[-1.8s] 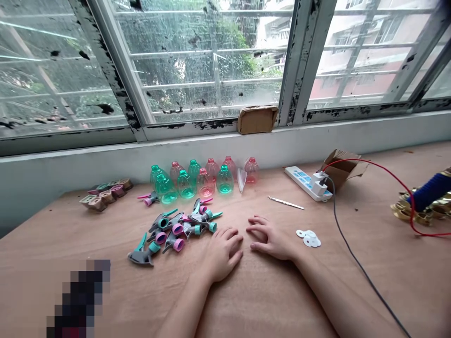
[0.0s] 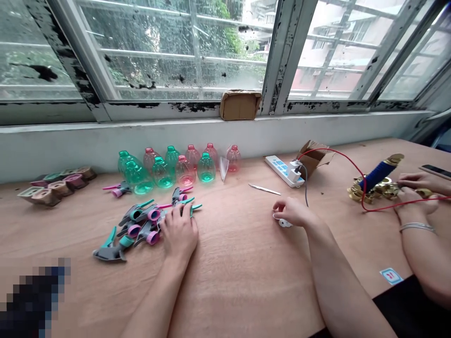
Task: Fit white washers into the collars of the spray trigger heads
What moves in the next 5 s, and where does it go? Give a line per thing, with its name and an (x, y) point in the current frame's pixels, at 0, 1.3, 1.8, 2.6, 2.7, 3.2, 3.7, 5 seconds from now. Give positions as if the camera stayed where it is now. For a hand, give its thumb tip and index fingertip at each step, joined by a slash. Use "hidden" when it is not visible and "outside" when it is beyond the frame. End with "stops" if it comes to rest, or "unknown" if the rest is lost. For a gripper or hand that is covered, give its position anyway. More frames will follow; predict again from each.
grey and teal spray trigger head: (183, 204) (220, 232) (220, 235) (223, 235) (224, 235) (218, 232) (219, 232) (230, 218)
white washer: (277, 217) (229, 229) (222, 237) (220, 236) (220, 236) (219, 236) hidden (235, 218)
left hand: (190, 217)/(191, 204) (226, 238)/(227, 223) (224, 241)/(229, 223) (225, 239)/(228, 232) (225, 239)/(229, 231) (222, 237)/(225, 224) (220, 239)/(227, 232) (224, 240)/(231, 219)
right hand: (278, 215)/(275, 212) (229, 231)/(227, 230) (222, 236)/(219, 229) (224, 236)/(220, 236) (225, 235)/(221, 236) (226, 238)/(221, 236) (224, 237)/(219, 237) (234, 226)/(232, 217)

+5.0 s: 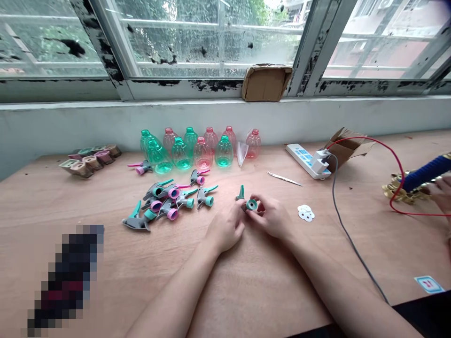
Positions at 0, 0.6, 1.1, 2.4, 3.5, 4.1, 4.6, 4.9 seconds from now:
grey and teal spray trigger head: (249, 203) (267, 192) (271, 187) stops
grey and teal spray trigger head: (204, 197) (208, 190) (229, 194) (230, 203) (231, 207) (234, 208) stops
white washer: hidden hidden hidden (274, 203) (234, 207) (236, 210) stops
left hand: (240, 223)/(248, 204) (222, 206)/(225, 197) (233, 214)/(240, 204) (232, 211)/(236, 195) (233, 214)/(236, 198) stops
right hand: (251, 211)/(250, 202) (265, 195)/(274, 199) (297, 182)/(298, 188) (276, 208)/(273, 203) (239, 214)/(232, 209) (241, 210)/(236, 209) stops

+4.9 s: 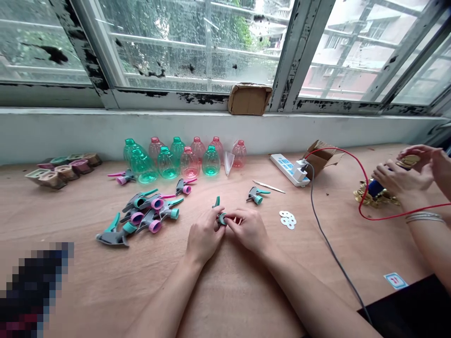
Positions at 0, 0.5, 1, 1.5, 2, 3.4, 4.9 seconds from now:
grey and teal spray trigger head: (221, 217) (221, 217) (221, 216) (221, 217) (225, 218) (244, 195) (243, 197)
grey and pink spray trigger head: (183, 187) (183, 187) (183, 187) (183, 187) (183, 187) (191, 183) (219, 223)
left hand: (221, 225)/(224, 209) (220, 226)/(224, 209) (222, 223)/(227, 209) (221, 226)/(227, 211) (222, 228)/(226, 209) (191, 189)/(198, 183) (225, 232)/(228, 221)
right hand: (227, 219)/(221, 218) (227, 219)/(221, 219) (225, 218)/(222, 220) (225, 220)/(221, 222) (226, 224)/(223, 212) (244, 202)/(244, 197) (221, 223)/(223, 222)

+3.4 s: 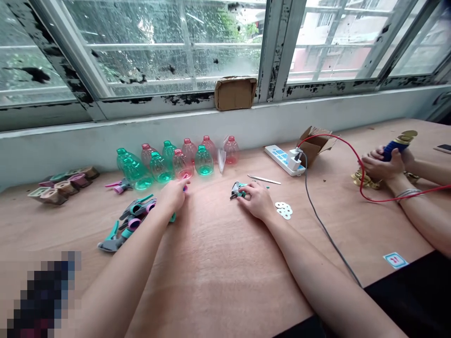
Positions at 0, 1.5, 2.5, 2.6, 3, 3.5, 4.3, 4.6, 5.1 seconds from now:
grey and pink spray trigger head: (185, 186) (211, 223) (211, 223) (212, 221) (212, 219) (212, 220) (214, 219) (221, 191) (222, 193)
left hand: (185, 192)/(191, 184) (219, 230)/(222, 219) (218, 229)/(221, 218) (218, 229)/(222, 217) (219, 228)/(224, 215) (218, 228)/(223, 216) (215, 229)/(218, 211) (216, 224)/(213, 206) (177, 219)/(182, 210)
right hand: (238, 198)/(238, 194) (214, 222)/(216, 221) (216, 221)/(215, 222) (217, 222)/(215, 222) (219, 221)/(214, 223) (218, 222)/(214, 226) (215, 228)/(209, 217) (220, 196)/(221, 190) (257, 199)/(259, 199)

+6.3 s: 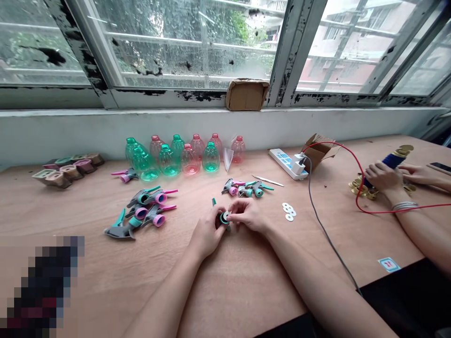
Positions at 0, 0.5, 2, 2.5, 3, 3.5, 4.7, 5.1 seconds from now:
grey and teal spray trigger head: (222, 216) (222, 217) (221, 217) (221, 217) (221, 215) (224, 213) (234, 199) (234, 199)
left hand: (226, 222)/(228, 214) (225, 224)/(228, 209) (224, 224)/(229, 218) (224, 225)/(230, 216) (225, 221)/(230, 212) (222, 224)/(225, 200) (236, 229)/(239, 215) (223, 221)/(226, 211)
right hand: (226, 219)/(229, 213) (227, 218)/(224, 218) (226, 218)/(224, 224) (226, 218)/(227, 224) (227, 216)/(224, 216) (223, 223)/(217, 210) (284, 204)/(286, 200) (278, 199)/(280, 199)

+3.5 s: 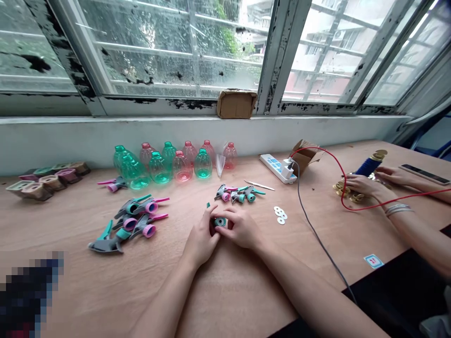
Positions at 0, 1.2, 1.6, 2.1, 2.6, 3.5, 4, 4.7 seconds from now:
grey and teal spray trigger head: (218, 221) (227, 206) stops
grey and pink spray trigger head: (149, 206) (149, 206) (149, 206) (153, 205) (162, 208) (225, 233) (222, 231) (222, 231)
white washer: hidden (279, 208) (274, 206) (222, 227) (224, 227) (229, 226) (227, 226) (224, 229)
left hand: (216, 232)/(218, 207) (230, 237)/(233, 222) (217, 229)/(220, 218) (153, 218)/(163, 203) (167, 212)/(163, 202) (229, 239)/(234, 228) (230, 237)/(231, 227) (225, 234)/(234, 227)
right hand: (216, 231)/(210, 218) (277, 209)/(278, 204) (270, 204)/(273, 204) (222, 227)/(220, 228) (228, 220)/(226, 222) (230, 229)/(231, 224) (226, 229)/(228, 225) (227, 228)/(225, 228)

